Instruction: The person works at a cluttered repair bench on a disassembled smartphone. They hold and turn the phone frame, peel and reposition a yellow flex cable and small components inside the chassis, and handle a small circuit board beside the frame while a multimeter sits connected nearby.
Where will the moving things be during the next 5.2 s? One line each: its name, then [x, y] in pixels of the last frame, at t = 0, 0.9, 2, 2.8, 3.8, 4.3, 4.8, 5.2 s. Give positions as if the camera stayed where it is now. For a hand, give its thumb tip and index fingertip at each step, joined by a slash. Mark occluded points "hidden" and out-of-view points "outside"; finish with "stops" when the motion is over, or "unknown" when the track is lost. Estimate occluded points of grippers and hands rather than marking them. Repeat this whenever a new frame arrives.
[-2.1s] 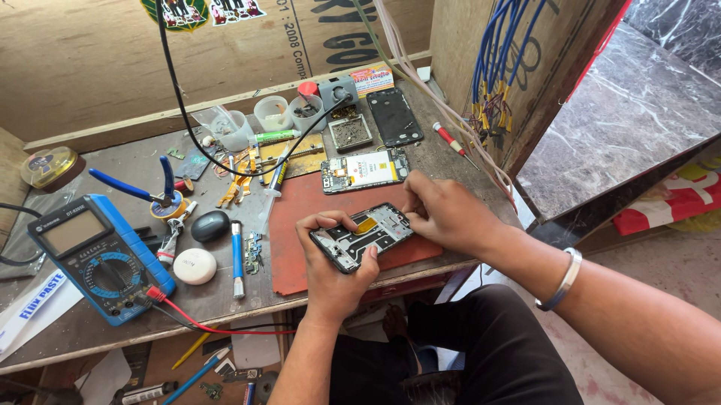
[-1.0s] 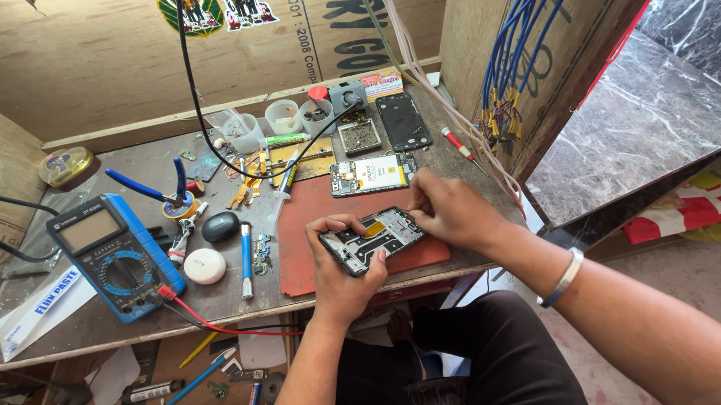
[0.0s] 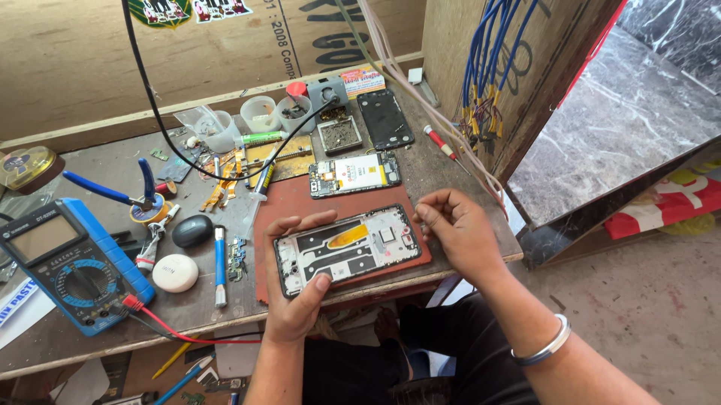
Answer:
smartphone frame with yellow flex cable: [346, 249] hidden [342, 237] [323, 237] stops
small thin metal blade: hidden hidden [410, 211] [399, 225] [387, 252] stops
right hand: [423, 209]/[421, 207] [434, 212]/[418, 204] [414, 217]/[411, 210] [403, 234]/[408, 226] [396, 261]/[394, 255] [394, 256]/[391, 248] [398, 262]/[393, 254] [396, 256]/[391, 249]

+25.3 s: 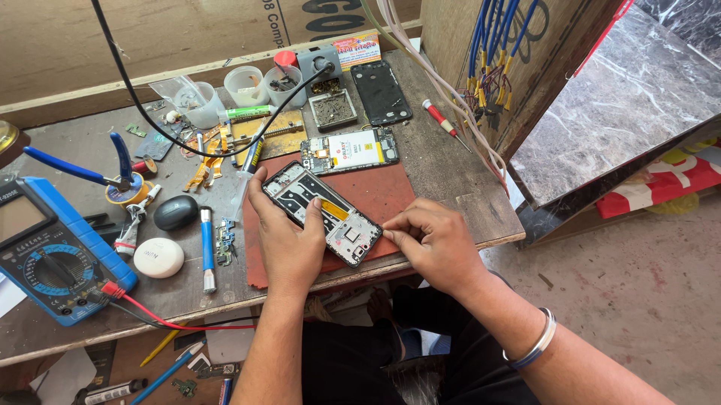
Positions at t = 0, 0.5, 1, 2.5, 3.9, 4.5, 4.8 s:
left hand: [314, 202]/[262, 168] [314, 202]/[264, 168] [315, 203]/[264, 169] [322, 202]/[271, 170] [327, 200]/[274, 174] [322, 209]/[270, 181] [320, 208]/[268, 181]
right hand: [390, 234]/[391, 228] [390, 233]/[390, 228] [389, 227]/[387, 213] [382, 226]/[389, 220] [398, 206]/[405, 203] [400, 203]/[392, 198] [398, 194]/[385, 182]

